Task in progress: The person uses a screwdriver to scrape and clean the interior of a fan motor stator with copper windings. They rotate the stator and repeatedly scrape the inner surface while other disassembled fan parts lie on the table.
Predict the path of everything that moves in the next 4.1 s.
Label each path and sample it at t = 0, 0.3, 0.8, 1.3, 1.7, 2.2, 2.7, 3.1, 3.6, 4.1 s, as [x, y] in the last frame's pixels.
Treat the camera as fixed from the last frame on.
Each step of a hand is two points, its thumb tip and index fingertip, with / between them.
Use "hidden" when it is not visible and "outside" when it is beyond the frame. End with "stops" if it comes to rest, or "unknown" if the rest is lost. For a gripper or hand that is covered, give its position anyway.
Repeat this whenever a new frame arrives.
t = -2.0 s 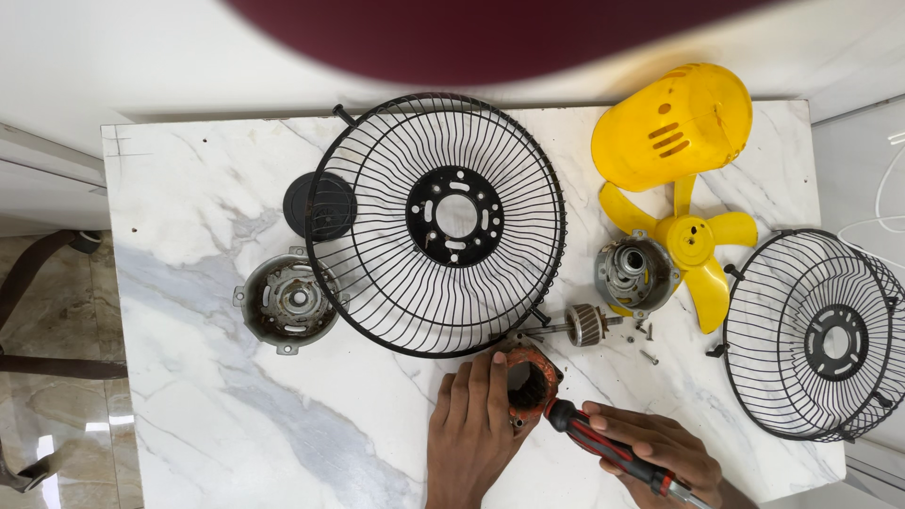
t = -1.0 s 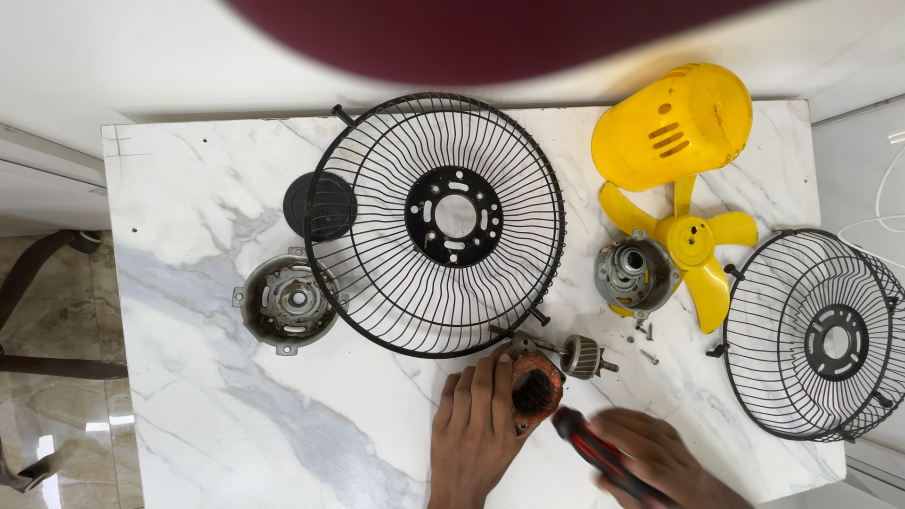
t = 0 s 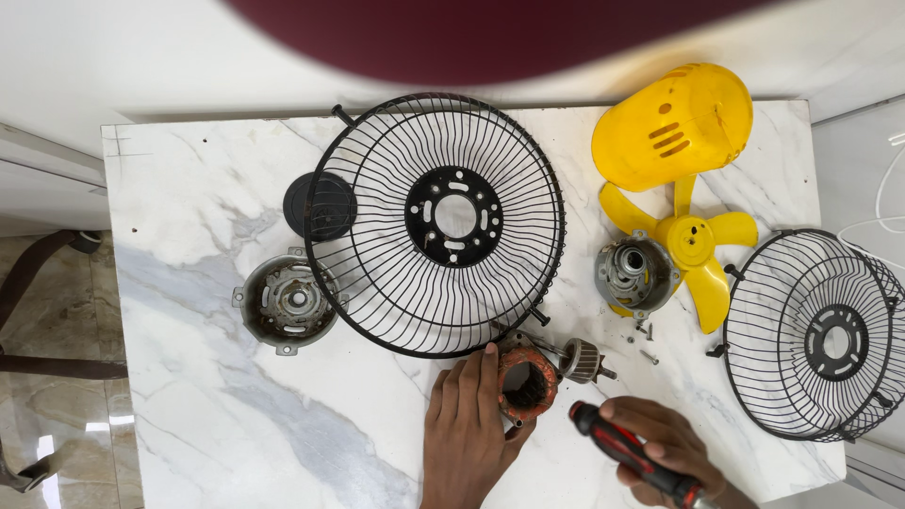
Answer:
motor stator with copper windings: [525, 383] [527, 387] [524, 393] [500, 421] [511, 425] [511, 422] [500, 406] [496, 413] [504, 419] [509, 418]
red and black screwdriver: [648, 464] [654, 451] [663, 453] [657, 449] [654, 447] [654, 453] [649, 452] [652, 436] [677, 449] [664, 484]
left hand: [536, 418]/[485, 349] [533, 422]/[484, 357] [544, 437]/[468, 353] [539, 450]/[434, 359] [509, 479]/[501, 405] [534, 483]/[514, 417] [524, 445]/[495, 389] [514, 443]/[459, 376] [521, 444]/[473, 372] [529, 443]/[477, 372]
right hand: [617, 466]/[652, 440] [613, 447]/[659, 422] [637, 450]/[668, 417] [622, 444]/[663, 420] [617, 444]/[656, 417] [619, 452]/[644, 424] [607, 455]/[638, 432] [609, 438]/[636, 419] [634, 450]/[668, 430] [629, 491]/[674, 479]

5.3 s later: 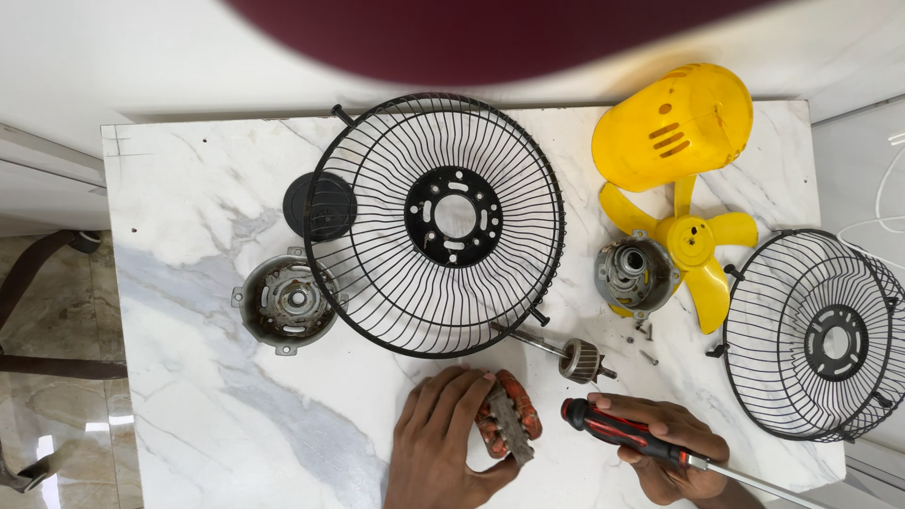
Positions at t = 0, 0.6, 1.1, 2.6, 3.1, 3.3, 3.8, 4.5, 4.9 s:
motor stator with copper windings: [508, 418] [516, 411] [514, 405] [498, 400] stops
red and black screwdriver: [665, 451] [685, 478] [671, 458] [646, 473] [621, 471] [644, 479] [614, 467] [613, 473] [648, 460]
left hand: [515, 455]/[483, 375] [547, 440]/[479, 377] [558, 429]/[477, 371] [540, 422]/[463, 370] [542, 427]/[465, 368] [538, 423]/[463, 369] [544, 426]/[466, 368] [529, 419]/[468, 365] [531, 414]/[463, 363]
right hand: [625, 440]/[654, 422] [649, 490]/[697, 467] [637, 472]/[685, 454] [612, 480]/[647, 461] [614, 478]/[653, 466] [625, 480]/[677, 471] [592, 481]/[609, 462] [588, 484]/[610, 461] [598, 452]/[618, 428]

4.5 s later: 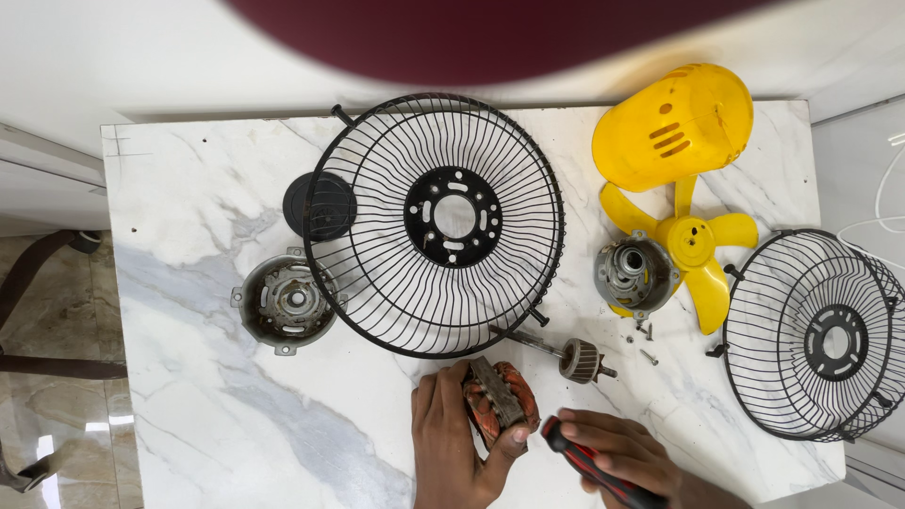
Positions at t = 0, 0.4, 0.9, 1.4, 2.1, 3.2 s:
motor stator with copper windings: [499, 402] [500, 400] [499, 401] [492, 400] [553, 391] [638, 347]
red and black screwdriver: [615, 474] [650, 461] [644, 353] [619, 326] [643, 397] [703, 354]
left hand: [530, 420]/[468, 365] [533, 414]/[464, 363] [523, 415]/[465, 364] [515, 412]/[453, 366] [569, 405]/[537, 366] [436, 352]/[419, 333]
right hand: [589, 485]/[612, 462] [600, 453]/[619, 429] [631, 354]/[653, 337] [612, 349]/[638, 310] [605, 397]/[607, 363] [660, 364]/[657, 343]

